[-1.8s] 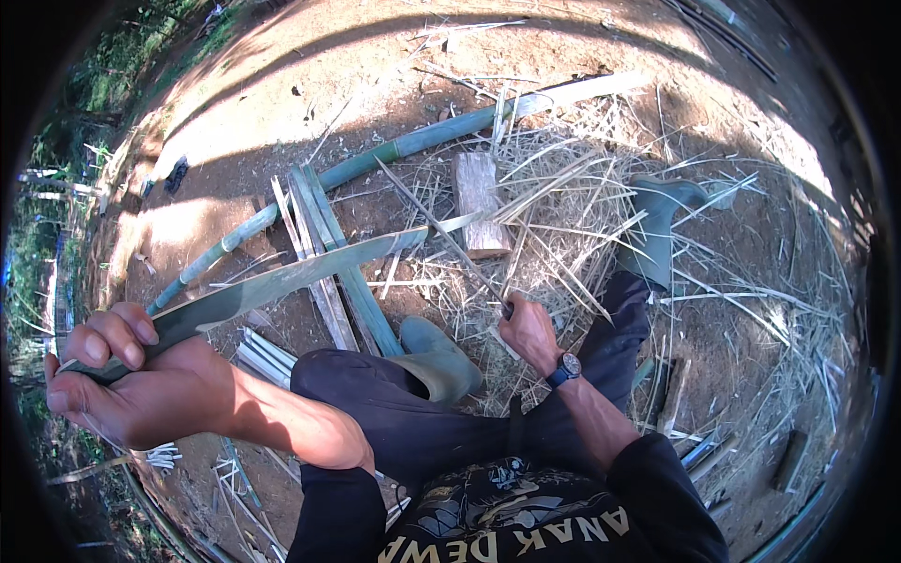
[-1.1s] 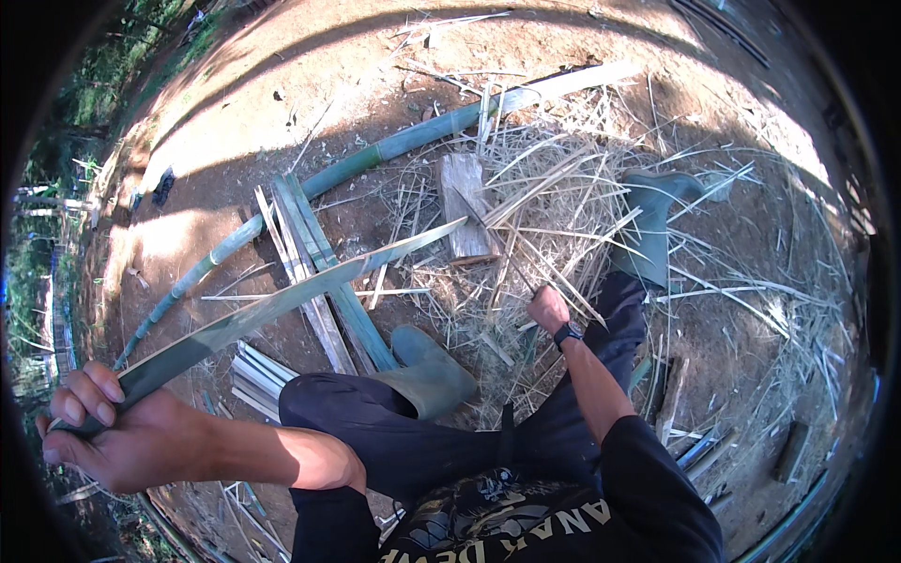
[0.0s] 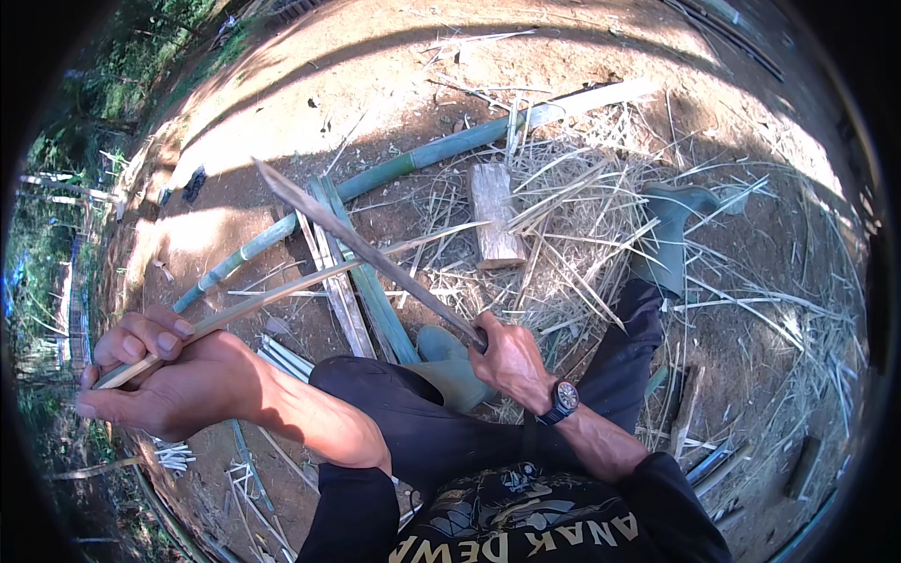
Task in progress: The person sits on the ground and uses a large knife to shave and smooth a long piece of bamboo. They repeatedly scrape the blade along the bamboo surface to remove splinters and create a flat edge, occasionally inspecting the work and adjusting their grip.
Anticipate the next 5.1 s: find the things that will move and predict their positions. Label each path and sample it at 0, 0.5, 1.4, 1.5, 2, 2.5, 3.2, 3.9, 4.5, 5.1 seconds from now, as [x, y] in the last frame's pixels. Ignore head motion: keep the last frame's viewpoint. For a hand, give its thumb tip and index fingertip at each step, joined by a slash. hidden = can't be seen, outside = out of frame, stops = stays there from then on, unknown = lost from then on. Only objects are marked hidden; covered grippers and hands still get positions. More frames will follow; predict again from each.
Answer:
flat bamboo slat: [303, 283] [335, 259] [318, 288] [312, 298] [284, 289] [614, 87] [511, 252] [273, 353] [271, 336] [318, 338]
large knife with wooden handle: [387, 267] [479, 246] [529, 255] [513, 229] [355, 129] outside [728, 256] [575, 290] [602, 297] [394, 284]
left hand: [82, 413]/[110, 348] [74, 402]/[97, 348] [92, 379]/[115, 381] [94, 389]/[119, 392] [63, 387]/[79, 293] [468, 283]/[508, 293] [238, 332]/[269, 291] [131, 417]/[165, 338] [124, 412]/[140, 301] [140, 440]/[139, 382]
right hand: [486, 337]/[489, 326] [522, 316]/[523, 310] [544, 324]/[549, 327] [530, 314]/[533, 312] [419, 265]/[419, 232] [619, 72]/[640, 70] [700, 224]/[698, 230] [567, 352]/[572, 354] [596, 338]/[601, 346] [493, 360]/[497, 350]

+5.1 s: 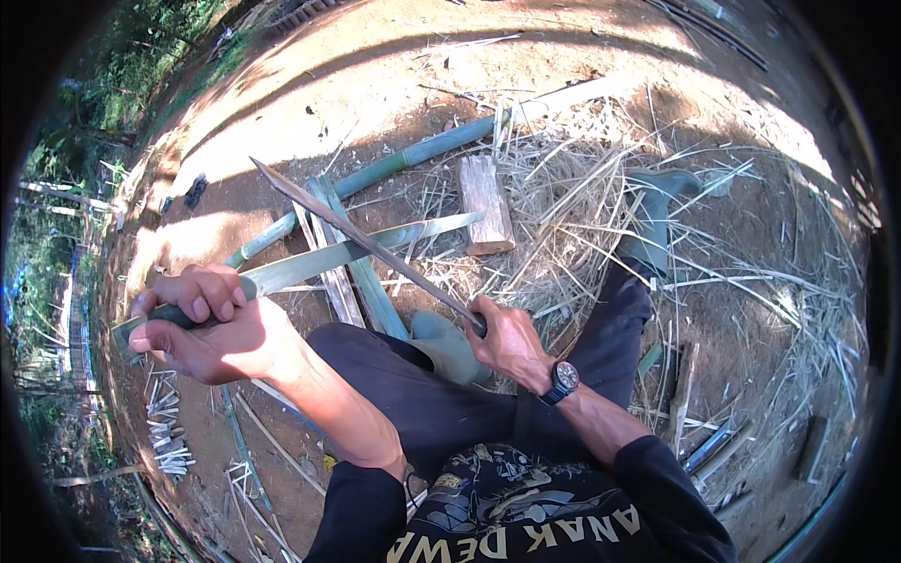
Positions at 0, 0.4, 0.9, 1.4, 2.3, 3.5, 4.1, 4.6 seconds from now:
flat bamboo slat: [310, 263] [309, 262] [319, 262] [331, 246] [302, 231] [333, 234] [323, 253] [307, 280]
large knife with wooden handle: [383, 253] [422, 241] [450, 239] [479, 242] [378, 244] [469, 237] [508, 242] [429, 255]
left hand: [136, 346]/[147, 292] [137, 343]/[155, 304] [131, 352]/[151, 304] [121, 338]/[145, 290] [114, 330]/[151, 255] [109, 345]/[138, 287] [116, 359]/[160, 340] [137, 393]/[187, 364]
right hand: [477, 323]/[482, 315] [493, 310]/[497, 303] [508, 305]/[512, 298] [528, 293]/[531, 290] [476, 313]/[479, 308] [518, 296]/[522, 291] [532, 296]/[537, 297] [490, 324]/[493, 315]

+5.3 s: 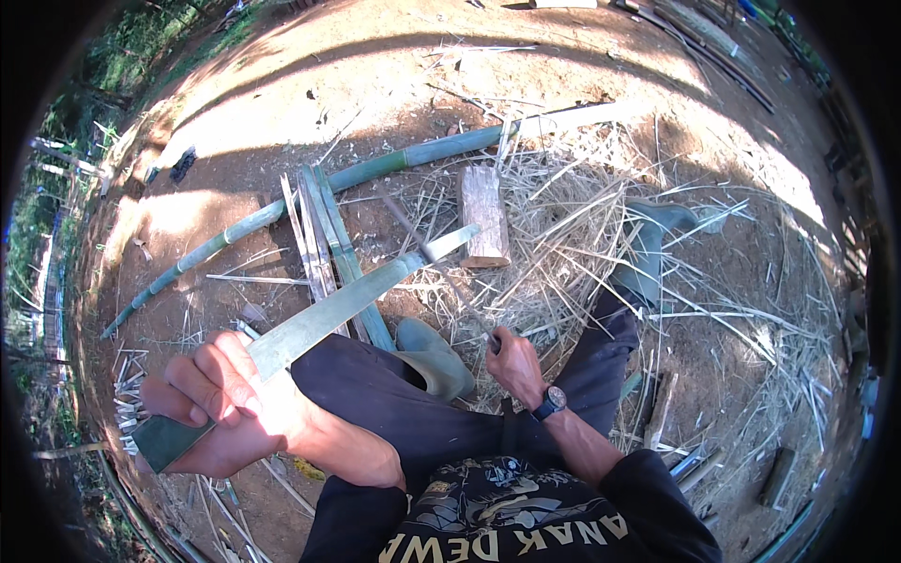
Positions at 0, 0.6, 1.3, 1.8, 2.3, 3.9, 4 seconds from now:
flat bamboo slat: [327, 315] [321, 327] [338, 321] [321, 318] [319, 317] [338, 262] [339, 259]
large knife with wooden handle: [443, 273] [423, 277] [487, 271] [475, 287] [418, 284] [500, 255] [501, 258]
left hand: [142, 453]/[195, 419] [155, 470]/[210, 430] [152, 450]/[221, 428] [151, 446]/[202, 412] [147, 471]/[190, 402] [107, 420]/[144, 346] [102, 409]/[138, 335]
right hand: [493, 345]/[498, 340] [490, 348]/[494, 339] [520, 333]/[523, 327] [507, 349]/[512, 343] [485, 359]/[489, 344] [530, 311]/[530, 309] [529, 311]/[529, 309]

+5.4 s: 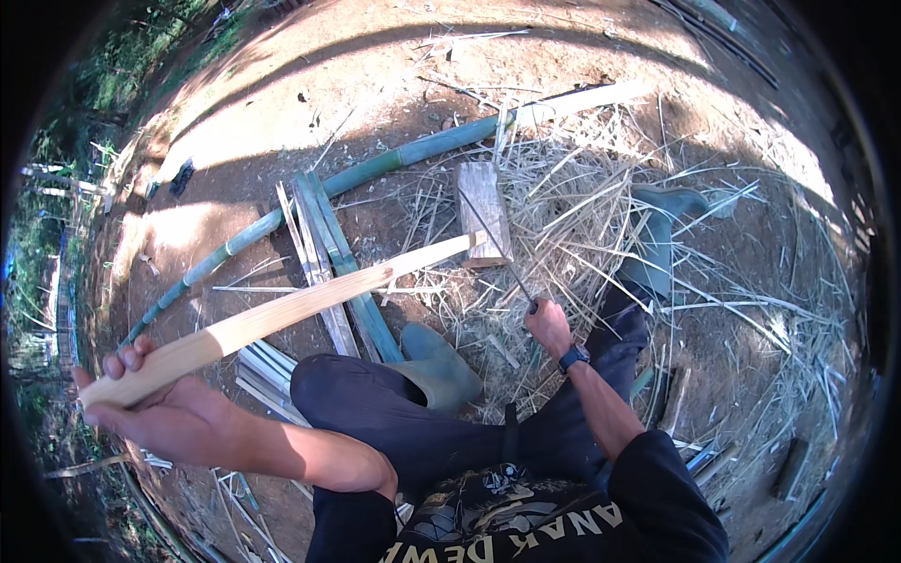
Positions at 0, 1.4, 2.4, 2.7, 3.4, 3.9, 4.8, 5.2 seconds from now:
flat bamboo slat: [289, 308] [341, 298] [311, 311] [310, 309] [300, 303] [297, 287] [258, 224] [219, 238]
large knife with wooden handle: [501, 253] [449, 261] [462, 266] [467, 270] [450, 266] [433, 271] [496, 268] [525, 273]
left hand: [91, 423]/[89, 363] [106, 425]/[101, 382] [110, 455]/[90, 382] [108, 452]/[87, 377] [90, 426]/[106, 381] [73, 399]/[94, 353] [57, 252]/[84, 233] [86, 236]/[104, 216]
right hand: [533, 313]/[535, 309] [511, 315]/[515, 307] [515, 328]/[518, 323] [523, 329]/[526, 322] [514, 332]/[516, 326] [512, 330]/[513, 323] [529, 316]/[533, 315] [545, 323]/[549, 326]

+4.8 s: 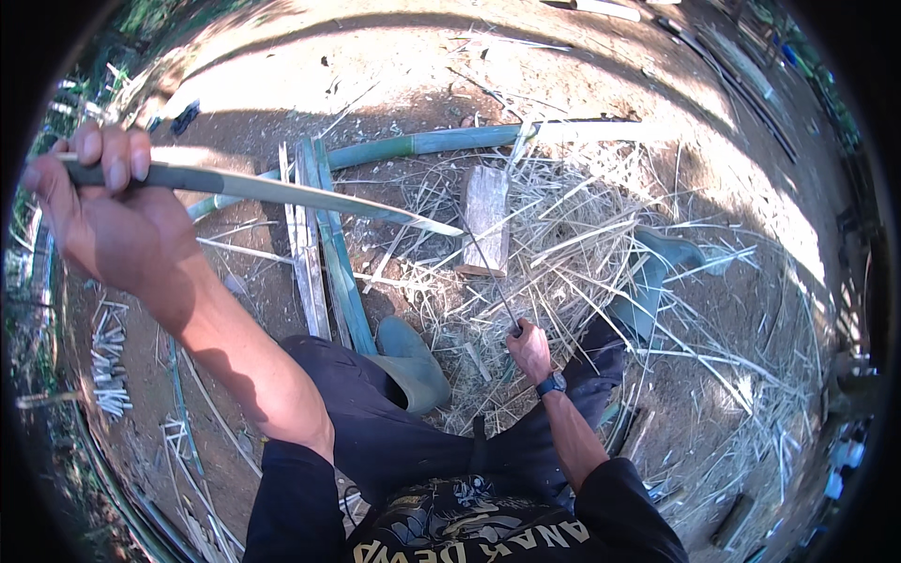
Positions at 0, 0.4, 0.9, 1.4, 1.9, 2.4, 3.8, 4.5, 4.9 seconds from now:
flat bamboo slat: [275, 190] [225, 196] [239, 199] [250, 259] [307, 319] [343, 369] [492, 249] [606, 290] [629, 295]
large knife with wooden handle: [491, 277] [519, 288] [549, 326] [548, 332] [548, 330] [546, 332] [575, 215] [699, 237] [751, 221]
right hand: [514, 332]/[517, 331] [528, 342]/[531, 345] [541, 359]/[541, 361] [537, 360]/[537, 362] [534, 362]/[535, 367] [535, 364]/[535, 368] [645, 315]/[655, 300] [732, 344]/[744, 335] [763, 329]/[770, 326]

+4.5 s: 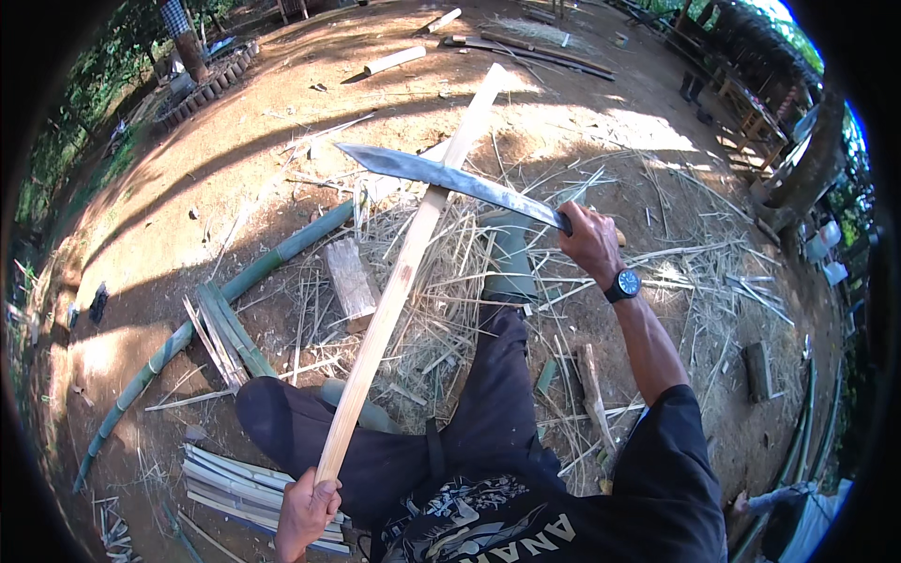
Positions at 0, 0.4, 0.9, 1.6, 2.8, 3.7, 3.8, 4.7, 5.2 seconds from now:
flat bamboo slat: [408, 260] [420, 250] [459, 271] [487, 261] [444, 271] [427, 274] [424, 279] [408, 295] [374, 299]
large knife with wooden handle: [467, 183] [500, 141] [558, 114] [632, 144] [484, 132] [464, 166] [441, 196] [464, 193] [400, 268]
left hand: [330, 477]/[335, 490] [337, 479]/[339, 490] [356, 483]/[356, 494] [362, 490]/[364, 499] [430, 353]/[429, 323] [413, 359]/[408, 326] [412, 364]/[409, 332] [399, 378]/[410, 375] [377, 373]/[391, 348]
right hand: [559, 231]/[560, 217] [575, 200]/[579, 193] [613, 187]/[619, 186] [594, 189]/[586, 193] [520, 227]/[526, 216] [545, 233]/[547, 218] [542, 242]/[542, 226] [556, 255]/[559, 240] [524, 264]/[522, 249]

